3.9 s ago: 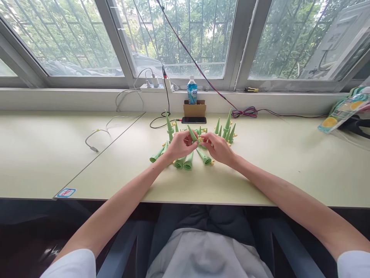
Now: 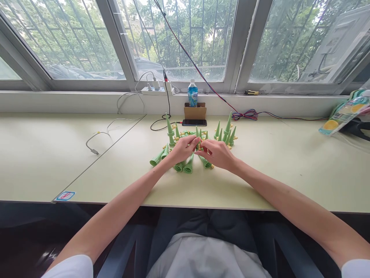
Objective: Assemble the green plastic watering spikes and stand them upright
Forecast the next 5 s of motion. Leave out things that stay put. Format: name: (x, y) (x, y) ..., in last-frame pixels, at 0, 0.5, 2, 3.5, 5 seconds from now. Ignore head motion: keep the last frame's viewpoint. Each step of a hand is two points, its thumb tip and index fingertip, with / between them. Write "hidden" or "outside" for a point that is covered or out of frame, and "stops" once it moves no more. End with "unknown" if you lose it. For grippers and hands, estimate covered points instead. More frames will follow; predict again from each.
right hand: (196, 153)/(204, 153) (197, 152)/(204, 153) (197, 151)/(205, 153) (201, 148)/(205, 152) (204, 146)/(206, 151)

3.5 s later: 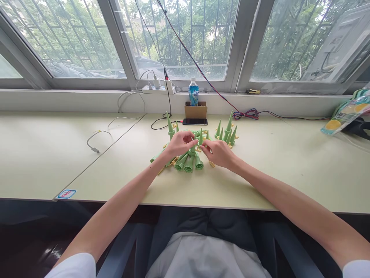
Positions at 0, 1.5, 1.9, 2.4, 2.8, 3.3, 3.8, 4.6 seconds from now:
small yellow valve: hidden hidden hidden hidden (176, 157) (203, 133) (204, 133) (206, 141)
left hand: (198, 142)/(195, 143) (196, 140)/(192, 145) (184, 150)/(182, 155) (175, 157)/(176, 162) (177, 155)/(176, 161) (198, 137)/(199, 140) (203, 144)/(205, 140) (204, 151)/(199, 151)
right hand: (202, 147)/(205, 151) (205, 145)/(206, 150) (204, 144)/(209, 151) (204, 144)/(209, 152) (204, 144)/(209, 152) (204, 139)/(203, 136) (203, 141)/(202, 140) (205, 140)/(207, 147)

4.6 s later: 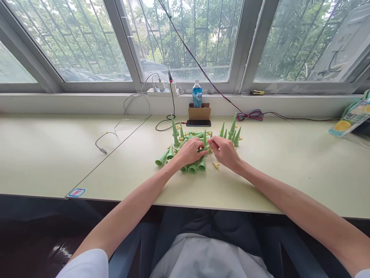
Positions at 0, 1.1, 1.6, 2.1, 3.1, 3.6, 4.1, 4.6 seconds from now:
green plastic watering spike: (202, 149) (198, 135) stops
left hand: (207, 152)/(203, 152) (204, 139)/(203, 139) (203, 140)/(203, 139) (204, 140)/(203, 139) (207, 143)/(205, 143) (203, 143)/(204, 142) stops
right hand: (209, 141)/(211, 148) (214, 137)/(213, 140) (214, 138)/(213, 141) (214, 138)/(213, 141) (209, 141)/(211, 148) (205, 145)/(210, 150) (205, 145)/(207, 147) (206, 145)/(209, 150)

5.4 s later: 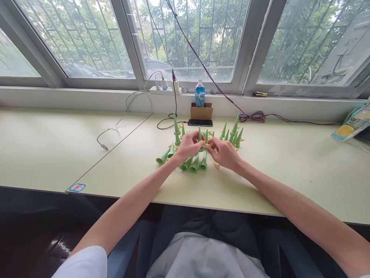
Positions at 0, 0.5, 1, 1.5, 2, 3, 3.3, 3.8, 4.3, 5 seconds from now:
right hand: (206, 147)/(208, 148) (207, 146)/(209, 148) (207, 146)/(211, 152) (208, 146)/(211, 153) (208, 149)/(209, 150) (208, 149)/(210, 153) (207, 148)/(211, 155) (207, 150)/(210, 152) (207, 149)/(211, 155) (205, 149)/(210, 156)

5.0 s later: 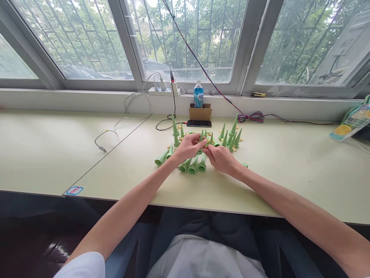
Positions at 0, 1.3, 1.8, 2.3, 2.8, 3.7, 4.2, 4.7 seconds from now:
green plastic watering spike: (202, 139) (201, 142) (201, 142) (201, 142) (207, 146) (213, 146) (214, 142) (214, 142)
left hand: (209, 140)/(206, 146) (208, 134)/(206, 145) (208, 134)/(206, 145) (207, 132)/(206, 144) (210, 138)/(208, 146) (219, 151)/(214, 153) (219, 151)/(213, 149) (230, 163)/(245, 163)
right hand: (204, 150)/(209, 156) (199, 153)/(206, 157) (198, 153)/(206, 157) (198, 155)/(208, 162) (189, 177)/(202, 177) (183, 202)/(200, 192) (183, 206)/(199, 194) (183, 212)/(199, 198)

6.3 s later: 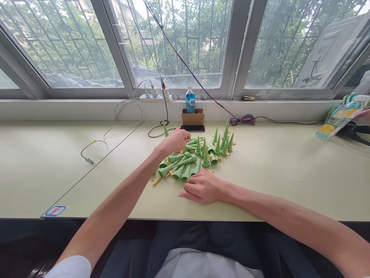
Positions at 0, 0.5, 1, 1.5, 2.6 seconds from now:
left hand: (189, 141)/(190, 146) (205, 140)/(203, 137) (200, 143)/(206, 139) (197, 143)/(204, 143) (196, 147)/(205, 144)

